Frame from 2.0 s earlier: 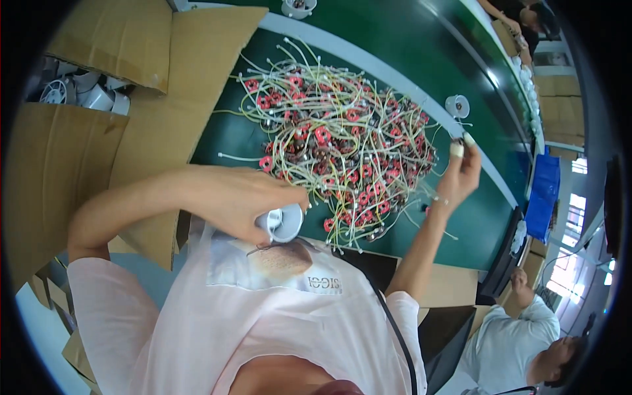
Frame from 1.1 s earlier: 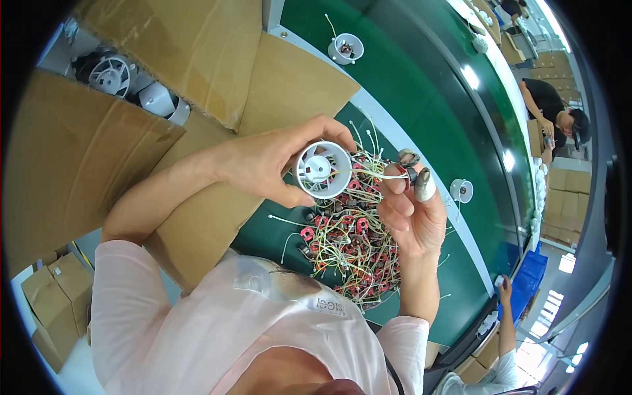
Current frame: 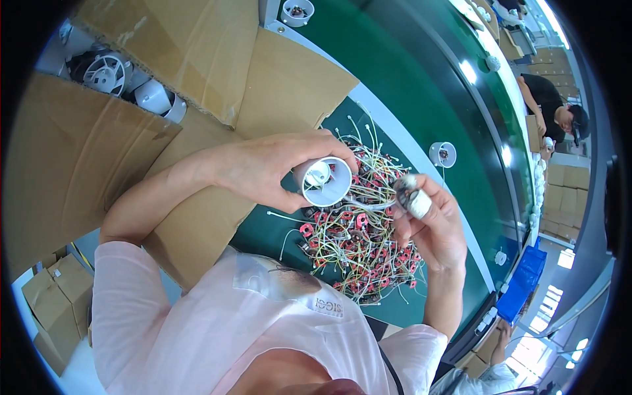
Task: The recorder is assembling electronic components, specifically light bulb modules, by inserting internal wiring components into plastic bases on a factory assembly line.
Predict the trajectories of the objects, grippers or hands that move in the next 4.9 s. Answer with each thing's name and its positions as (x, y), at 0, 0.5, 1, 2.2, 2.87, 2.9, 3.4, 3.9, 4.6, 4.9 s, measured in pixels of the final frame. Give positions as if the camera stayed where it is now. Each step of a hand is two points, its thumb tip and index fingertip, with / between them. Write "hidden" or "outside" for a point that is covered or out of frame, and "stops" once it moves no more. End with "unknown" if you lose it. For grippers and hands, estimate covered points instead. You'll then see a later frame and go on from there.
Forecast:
white plastic base: (324, 181) (324, 184) (327, 182) (331, 171) (336, 156) (344, 146) (423, 106) stops
wired electronic component: (406, 196) (414, 179) (396, 135) (342, 177) (353, 158) (364, 147) (436, 116) stops
white plastic base: hidden hidden hidden hidden hidden hidden hidden hidden (218, 128) (221, 146)
wired electronic component: hidden hidden hidden hidden hidden hidden hidden hidden (436, 208) (453, 232)
left hand: (309, 200)/(354, 168) (305, 207)/(345, 167) (309, 208)/(347, 161) (321, 194)/(361, 145) (322, 178)/(355, 122) (319, 173)/(351, 116) (191, 94)/(203, 76) (234, 112)/(232, 103) (228, 162)/(235, 133) (223, 177)/(238, 139)
right hand: (421, 194)/(400, 182) (417, 181)/(413, 165) (392, 146)/(395, 125) (363, 187)/(354, 164) (365, 164)/(358, 140) (369, 160)/(362, 135) (448, 155)/(450, 144) (422, 195)/(423, 183) (425, 211)/(430, 199) (442, 230)/(448, 219)

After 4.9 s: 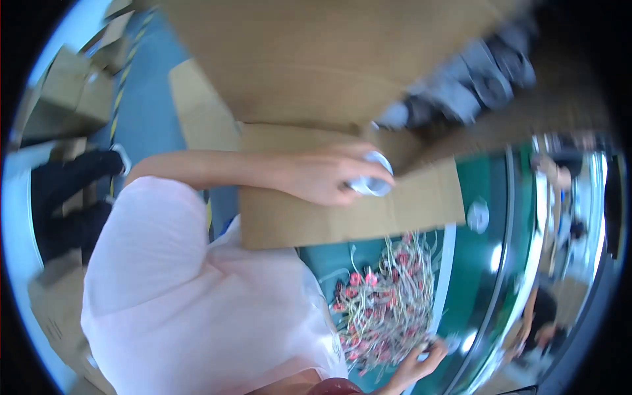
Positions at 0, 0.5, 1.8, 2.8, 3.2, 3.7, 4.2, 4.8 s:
white plastic base: (371, 175) (400, 230) (413, 232) (408, 229) (414, 232) (415, 225) (463, 269) (477, 247)
wired electronic component: (431, 349) (448, 334) (439, 259) (425, 245) (420, 239) (414, 225) (450, 237) (479, 248)
left hand: (350, 194)/(387, 183) (375, 237)/(419, 221) (386, 235)/(431, 227) (377, 241)/(422, 218) (389, 241)/(432, 222) (392, 237)/(430, 214) (372, 131)/(384, 118) (369, 182)/(394, 171)
right hand: (424, 343)/(434, 338) (443, 343)/(448, 316) (426, 266)/(428, 247) (413, 250)/(426, 237) (405, 247)/(422, 230) (406, 237)/(420, 222) (465, 276)/(468, 273) (407, 245)/(409, 235)

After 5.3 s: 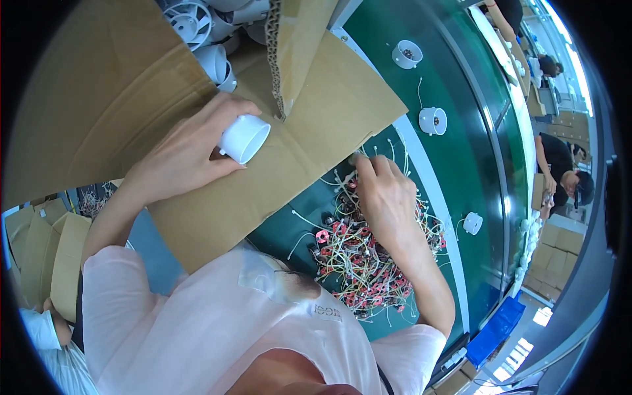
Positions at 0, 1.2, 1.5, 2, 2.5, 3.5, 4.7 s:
white plastic base: (244, 138) (319, 161) (334, 169) (334, 172) (336, 171) (340, 157) (353, 162)
wired electronic component: hidden (413, 218) (467, 242) (433, 187) (411, 163) (372, 166) (366, 166)
left hand: (239, 158)/(256, 114) (309, 192)/(346, 146) (320, 198)/(360, 153) (309, 200)/(360, 158) (312, 195)/(364, 153) (324, 182)/(355, 138) (314, 180)/(341, 141)
right hand: (364, 184)/(359, 164) (416, 224)/(422, 201) (448, 249)/(474, 224) (430, 186)/(444, 163) (421, 163)/(426, 138) (369, 182)/(375, 157) (374, 169)/(379, 152)

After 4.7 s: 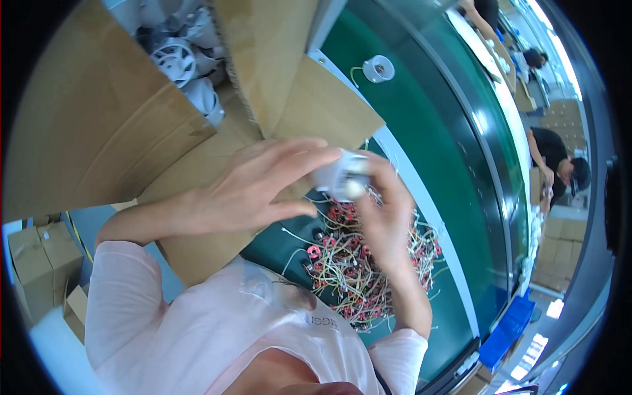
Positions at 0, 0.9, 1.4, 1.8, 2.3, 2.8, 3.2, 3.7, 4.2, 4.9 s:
white plastic base: (340, 175) (419, 123) (419, 123) (419, 123) (419, 123) (419, 123) (419, 123) (419, 123) hidden hidden
wired electronic component: (354, 178) (421, 122) (421, 122) (421, 122) (421, 122) (421, 122) (421, 122) hidden hidden hidden
white plastic base: hidden hidden (228, 159) (263, 193) (313, 180) (317, 178) (319, 176) (312, 168) (312, 168) (319, 179)
wired electronic component: hidden hidden hidden (339, 174) (430, 210) (399, 171) (393, 174) (360, 204) (370, 206) (352, 188)
left hand: (298, 196)/(321, 154) (110, 172)/(116, 159) (221, 175)/(244, 145) (253, 210)/(287, 163) (301, 214)/(337, 159) (303, 212)/(338, 155) (306, 211)/(339, 150) (308, 198)/(321, 136) (306, 198)/(323, 139) (308, 200)/(335, 150)
right hand: (362, 180)/(366, 162) (340, 201)/(337, 187) (338, 192)/(336, 179) (345, 185)/(343, 168) (428, 213)/(438, 183) (396, 176)/(403, 151) (395, 174)/(400, 154) (357, 224)/(349, 178) (374, 211)/(365, 178) (355, 199)/(355, 174)

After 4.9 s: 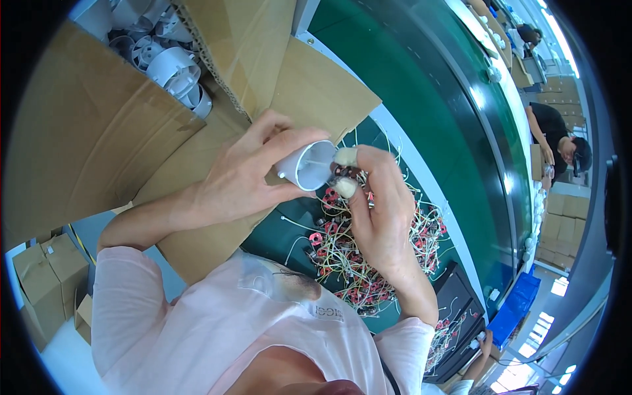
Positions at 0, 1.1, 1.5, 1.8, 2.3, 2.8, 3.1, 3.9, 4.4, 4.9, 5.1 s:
white plastic base: (307, 165) (326, 158) (401, 102) (401, 102) (401, 102) (401, 102) (401, 102) (401, 102) hidden hidden hidden
wired electronic component: (345, 172) (337, 157) (376, 116) (400, 92) (400, 92) (400, 92) (400, 92) (400, 92) hidden hidden hidden
white plastic base: hidden hidden hidden hidden (215, 121) (280, 170) (275, 159) (298, 165) (298, 169) (289, 182) (293, 185)
wired electronic component: hidden hidden hidden hidden (394, 179) (435, 202) (438, 200) (381, 206) (335, 236) (360, 184) (354, 169)
left hand: (302, 188)/(323, 135) (280, 187)/(291, 151) (175, 84)/(190, 61) (158, 99)/(174, 78) (205, 154)/(224, 134) (274, 197)/(308, 152) (262, 189)/(298, 161) (300, 189)/(309, 135) (293, 196)/(319, 143) (279, 213)/(313, 156) (279, 223)/(318, 162)
right hand: (348, 183)/(346, 158) (349, 163)/(350, 143) (389, 144)/(386, 126) (338, 193)/(326, 179) (389, 188)/(392, 172) (431, 213)/(442, 185) (437, 214)/(442, 185) (386, 216)/(389, 208) (355, 259)/(350, 241) (368, 206)/(366, 193) (368, 190)/(363, 172)

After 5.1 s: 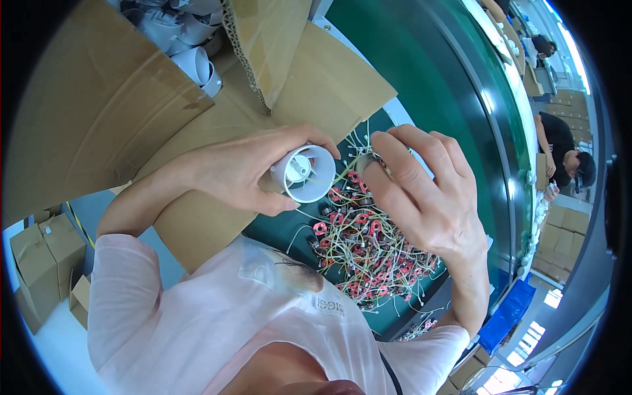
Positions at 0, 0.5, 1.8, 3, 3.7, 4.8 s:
white plastic base: (305, 173) (308, 180) (310, 162) (406, 78) stops
wired electronic component: (373, 160) (370, 144) (314, 167) (409, 78) stops
white plastic base: hidden hidden hidden hidden (241, 137) (300, 151)
wired electronic component: hidden hidden hidden hidden (384, 165) (442, 190)
left hand: (289, 210)/(333, 151) (297, 221)/(337, 163) (306, 185)/(326, 131) (269, 30)/outside (247, 156)/(254, 133) (304, 179)/(323, 113)
right hand: (382, 183)/(380, 164) (372, 166)/(371, 148) (335, 172)/(334, 150) (335, 196)/(328, 184) (389, 174)/(385, 145) (446, 206)/(431, 160)

